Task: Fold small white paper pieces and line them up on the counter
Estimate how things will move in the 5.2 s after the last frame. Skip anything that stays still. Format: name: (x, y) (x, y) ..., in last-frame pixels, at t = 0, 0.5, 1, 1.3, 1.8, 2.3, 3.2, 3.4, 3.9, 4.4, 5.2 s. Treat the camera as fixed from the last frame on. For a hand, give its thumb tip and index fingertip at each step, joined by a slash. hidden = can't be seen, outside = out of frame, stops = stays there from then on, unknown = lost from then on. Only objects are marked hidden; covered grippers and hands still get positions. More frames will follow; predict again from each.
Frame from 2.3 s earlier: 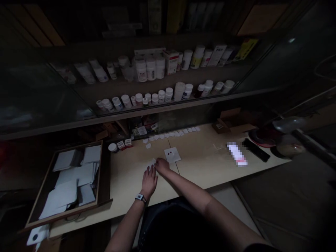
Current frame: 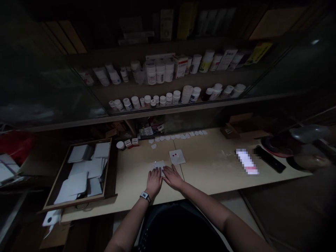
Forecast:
left hand: (161, 177)/(160, 169) (157, 179)/(160, 171) (156, 178)/(160, 171) (160, 179)/(161, 177) (160, 179)/(162, 178) (162, 182)/(162, 183) (161, 179)/(163, 179) (160, 176)/(162, 177) (159, 177)/(160, 171) (158, 173)/(157, 167) (157, 170)/(156, 167)
right hand: (163, 178)/(161, 171) (164, 180)/(161, 173) (164, 178)/(162, 172) (166, 176)/(162, 173) (166, 175)/(163, 174) (166, 175)/(163, 174) (166, 178)/(161, 173) (166, 179)/(161, 173) (162, 173)/(162, 174) (163, 171)/(162, 172) (164, 170)/(163, 171)

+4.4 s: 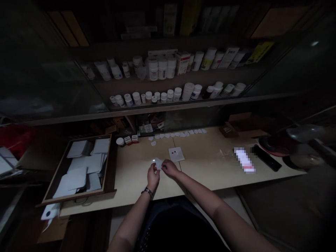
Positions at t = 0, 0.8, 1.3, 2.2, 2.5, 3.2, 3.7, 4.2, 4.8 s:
left hand: (158, 169)/(156, 164) (156, 167)/(155, 164) (160, 176)/(161, 167) (159, 169)/(161, 166) (156, 162)/(156, 159) (155, 163)/(158, 161) (157, 163)/(159, 164) (158, 169)/(160, 169) (158, 173)/(161, 169)
right hand: (162, 168)/(161, 168) (164, 166)/(163, 167) (164, 166)/(162, 166) (164, 174)/(161, 167) (164, 173)/(161, 168) (163, 172)/(160, 164) (163, 172)/(159, 165) (163, 172)/(162, 169) (168, 167)/(164, 162)

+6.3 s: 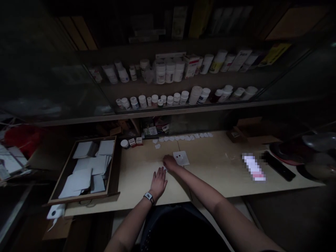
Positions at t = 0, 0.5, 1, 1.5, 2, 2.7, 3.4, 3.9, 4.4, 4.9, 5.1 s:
left hand: (166, 180)/(165, 170) (165, 181)/(165, 171) (166, 183)/(165, 172) (167, 183)/(165, 172) (168, 185)/(166, 173) (170, 186)/(166, 172) (164, 185)/(165, 174) (164, 184)/(166, 172) stops
right hand: (165, 164)/(164, 165) (165, 166)/(164, 166) (165, 167)/(164, 167) (164, 170)/(164, 171) (165, 172)/(164, 172) (165, 172)/(165, 172) (167, 178)/(164, 173) (172, 183)/(167, 176) (170, 171)/(169, 171) (169, 172)/(168, 173) (168, 174)/(168, 175)

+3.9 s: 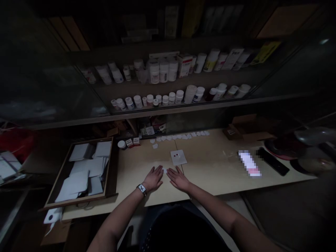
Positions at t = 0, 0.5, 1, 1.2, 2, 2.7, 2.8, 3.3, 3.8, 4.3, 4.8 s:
left hand: (163, 183)/(164, 171) (161, 181)/(164, 172) (161, 181)/(163, 172) (161, 181)/(163, 172) (162, 177)/(164, 173) (162, 177)/(164, 172) (161, 176)/(164, 172) (160, 175)/(162, 174) (158, 172)/(158, 166) stops
right hand: (170, 182)/(165, 175) (168, 170)/(167, 170) (167, 171)/(166, 172) (166, 173)/(166, 174) (166, 174)/(165, 170) (164, 174)/(163, 172) (166, 174)/(162, 173) (163, 173)/(162, 174) (161, 171)/(161, 172) stops

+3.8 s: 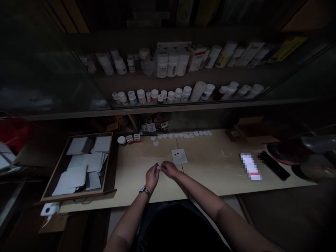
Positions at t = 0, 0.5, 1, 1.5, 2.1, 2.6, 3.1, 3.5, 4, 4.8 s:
left hand: (158, 170)/(158, 164) (159, 172)/(156, 164) (158, 171)/(157, 164) (158, 170)/(156, 163) (158, 172)/(161, 168) (158, 171)/(160, 167) (159, 170)/(160, 166) (160, 172)/(161, 170) stops

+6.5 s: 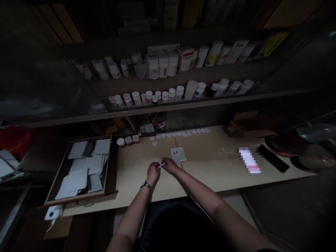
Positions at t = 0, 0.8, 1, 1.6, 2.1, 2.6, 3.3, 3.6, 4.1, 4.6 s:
small white folded paper: (161, 165) hidden hidden (159, 144) stops
white paper square with pills: (178, 154) (178, 154) (178, 154) (178, 154) (179, 154) (178, 155) (170, 158) (162, 167) (160, 171) (158, 170)
left hand: (159, 168)/(160, 166) (161, 177)/(161, 167) (161, 178)/(161, 168) (154, 174)/(154, 169) (160, 158)/(158, 151) (164, 162)/(167, 158) (159, 174)/(161, 169) (156, 181)/(157, 173) (159, 187)/(160, 177) (157, 187)/(160, 177)
right hand: (163, 166)/(162, 164) (165, 176)/(160, 166) (164, 175)/(159, 167) (161, 147)/(160, 146) (172, 153)/(170, 152) (187, 158)/(183, 155) (170, 172)/(168, 165) (166, 183)/(162, 174) (164, 184)/(160, 177) (160, 181)/(157, 174)

